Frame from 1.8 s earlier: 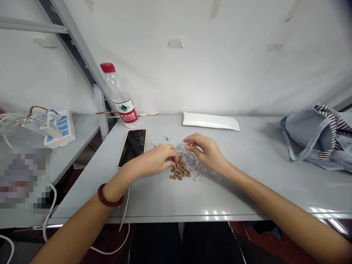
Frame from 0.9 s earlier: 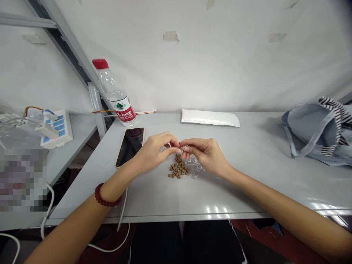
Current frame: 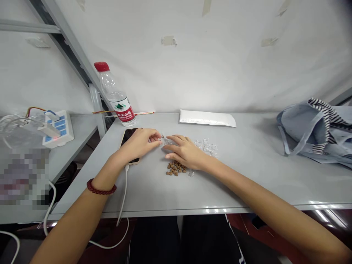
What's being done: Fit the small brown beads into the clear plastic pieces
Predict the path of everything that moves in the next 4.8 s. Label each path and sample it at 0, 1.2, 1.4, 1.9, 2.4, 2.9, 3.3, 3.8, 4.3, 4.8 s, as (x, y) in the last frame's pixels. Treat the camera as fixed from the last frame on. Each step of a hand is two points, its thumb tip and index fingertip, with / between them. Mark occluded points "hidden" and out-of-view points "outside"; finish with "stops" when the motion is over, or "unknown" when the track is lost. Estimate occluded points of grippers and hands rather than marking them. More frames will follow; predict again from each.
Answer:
clear plastic piece: hidden (181, 143) (181, 141) (181, 145) (180, 143) (179, 142) (171, 143) hidden hidden hidden
left hand: (163, 141)/(161, 140) (174, 153)/(176, 155) (174, 154)/(174, 157) (179, 147)/(179, 147) (180, 147)/(180, 146) (180, 148)/(181, 141) (172, 147)/(171, 142) (167, 151)/(168, 152) (172, 155)/(175, 155) (172, 157)/(174, 159)
right hand: (167, 156)/(164, 149) (180, 141)/(184, 143) (181, 142)/(186, 141) (183, 146)/(182, 146) (180, 145)/(176, 143) (184, 144)/(175, 135) (182, 149)/(171, 138) (176, 150)/(169, 155) (183, 140)/(174, 139) (183, 140)/(181, 139)

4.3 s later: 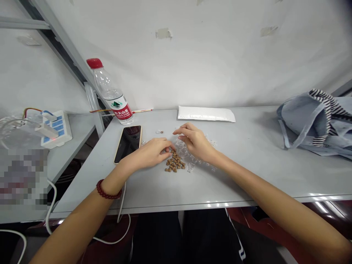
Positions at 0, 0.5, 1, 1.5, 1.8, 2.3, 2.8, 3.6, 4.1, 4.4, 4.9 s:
left hand: (171, 152)/(174, 152) (171, 153)/(172, 156) (175, 137)/(174, 138) (180, 148)/(178, 140) (174, 142)/(172, 140) (172, 146)/(173, 139) (171, 145)/(174, 143) (169, 144)/(170, 146) (175, 144)/(174, 146) (174, 144)/(173, 146) (174, 145)/(176, 142)
right hand: (181, 136)/(172, 135) (181, 136)/(179, 135) (177, 138)/(178, 138) (176, 141)/(184, 141) (176, 139)/(180, 139) (186, 142)/(171, 139) (185, 143)/(175, 145) (181, 141)/(176, 143) (182, 140)/(176, 140) (183, 140)/(176, 143) (184, 140)/(176, 144)

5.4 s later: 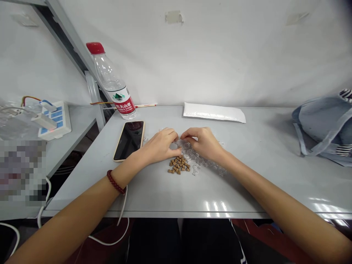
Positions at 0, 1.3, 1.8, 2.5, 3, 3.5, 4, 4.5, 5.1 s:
clear plastic piece: hidden hidden (185, 140) (180, 136) (181, 138) (179, 143) (171, 139) (174, 133) (174, 133)
small brown bead: hidden hidden hidden (179, 135) (181, 138) (175, 139) (171, 140) (174, 133) (174, 133)
left hand: (180, 148)/(177, 145) (177, 153)/(183, 153) (178, 149)/(181, 150) (179, 134)/(178, 135) (182, 142)/(182, 136) (182, 146)/(180, 140) (178, 144)/(175, 137) (179, 156)/(184, 158) (186, 154)/(184, 156)
right hand: (190, 139)/(180, 141) (192, 140)/(180, 137) (188, 133)/(187, 135) (180, 137)/(175, 141) (179, 140)/(179, 148) (178, 142)/(177, 150) (194, 140)/(191, 142) (195, 154)/(183, 157) (192, 144)/(185, 145)

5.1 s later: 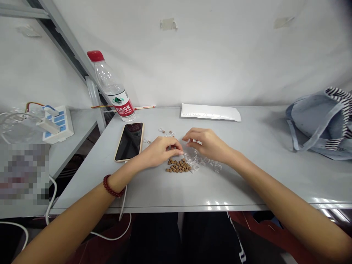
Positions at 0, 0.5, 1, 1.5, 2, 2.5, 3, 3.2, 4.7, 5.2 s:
clear plastic piece: (184, 141) (182, 142) (179, 141) (176, 140) (179, 143) (179, 142) (171, 140) hidden hidden hidden
clear plastic piece: hidden hidden hidden hidden hidden hidden hidden (187, 156) (184, 144) (182, 145)
left hand: (183, 151)/(181, 153) (186, 152)/(177, 146) (181, 140)/(172, 139) (176, 140)/(176, 138) (181, 145)/(179, 145) (181, 148)/(180, 143) (178, 148)/(177, 139) (184, 159)/(184, 158) (185, 148)/(181, 144) (184, 152)/(184, 142)
right hand: (189, 142)/(182, 143) (184, 141)/(180, 143) (184, 142)/(179, 143) (185, 147)/(175, 150) (183, 142)/(177, 144) (183, 144)/(176, 135) (189, 158)/(184, 154) (190, 159)/(185, 158) (185, 143)/(178, 143) (182, 143)/(174, 141)

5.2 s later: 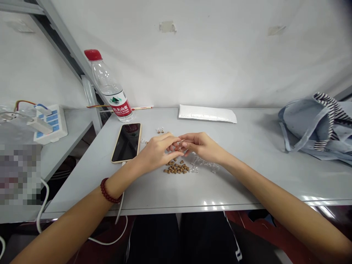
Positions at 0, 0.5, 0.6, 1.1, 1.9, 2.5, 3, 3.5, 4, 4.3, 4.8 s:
clear plastic piece: hidden hidden hidden (192, 166) (184, 149) (184, 147) (182, 151) (168, 140) hidden hidden hidden
left hand: (182, 153)/(182, 143) (183, 154)/(181, 151) (182, 154)/(179, 150) (171, 153)/(175, 151) (182, 152)/(180, 151) (186, 149)/(183, 154) (186, 154)/(183, 158) (171, 145)/(168, 137) (176, 150)/(181, 145) (172, 146)/(176, 145) (166, 162)/(176, 163)
right hand: (180, 144)/(172, 142) (180, 145)/(173, 137) (182, 145)/(175, 136) (198, 169)/(190, 168) (187, 152)/(184, 151) (185, 151)/(182, 152) (183, 152)/(178, 154) (196, 158)/(189, 153) (192, 156)/(187, 158) (189, 151)/(187, 151) (185, 145)/(183, 145)

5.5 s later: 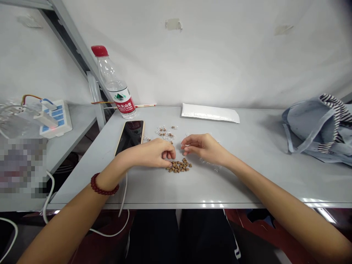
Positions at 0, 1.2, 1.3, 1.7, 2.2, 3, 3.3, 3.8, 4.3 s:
clear plastic piece: (183, 147) (182, 151) (182, 151) (181, 148) (177, 145) (172, 147) (170, 142) stops
small brown bead: (172, 161) (182, 151) (181, 151) (179, 149) (177, 146) (171, 147) (170, 142) (170, 142) hidden
left hand: (170, 164)/(174, 162) (185, 156)/(176, 151) (186, 154)/(177, 151) (185, 145)/(177, 154) (180, 134)/(178, 150) (174, 151)/(173, 149) (170, 166)/(172, 166) (174, 158)/(171, 160) (174, 160)/(169, 159)
right hand: (186, 149)/(182, 148) (185, 152)/(178, 152) (186, 152)/(179, 152) (185, 148)/(180, 149) (183, 147)/(179, 139) (195, 135)/(190, 134) (189, 137)/(184, 135) (188, 138)/(185, 137) (188, 139)/(185, 140)

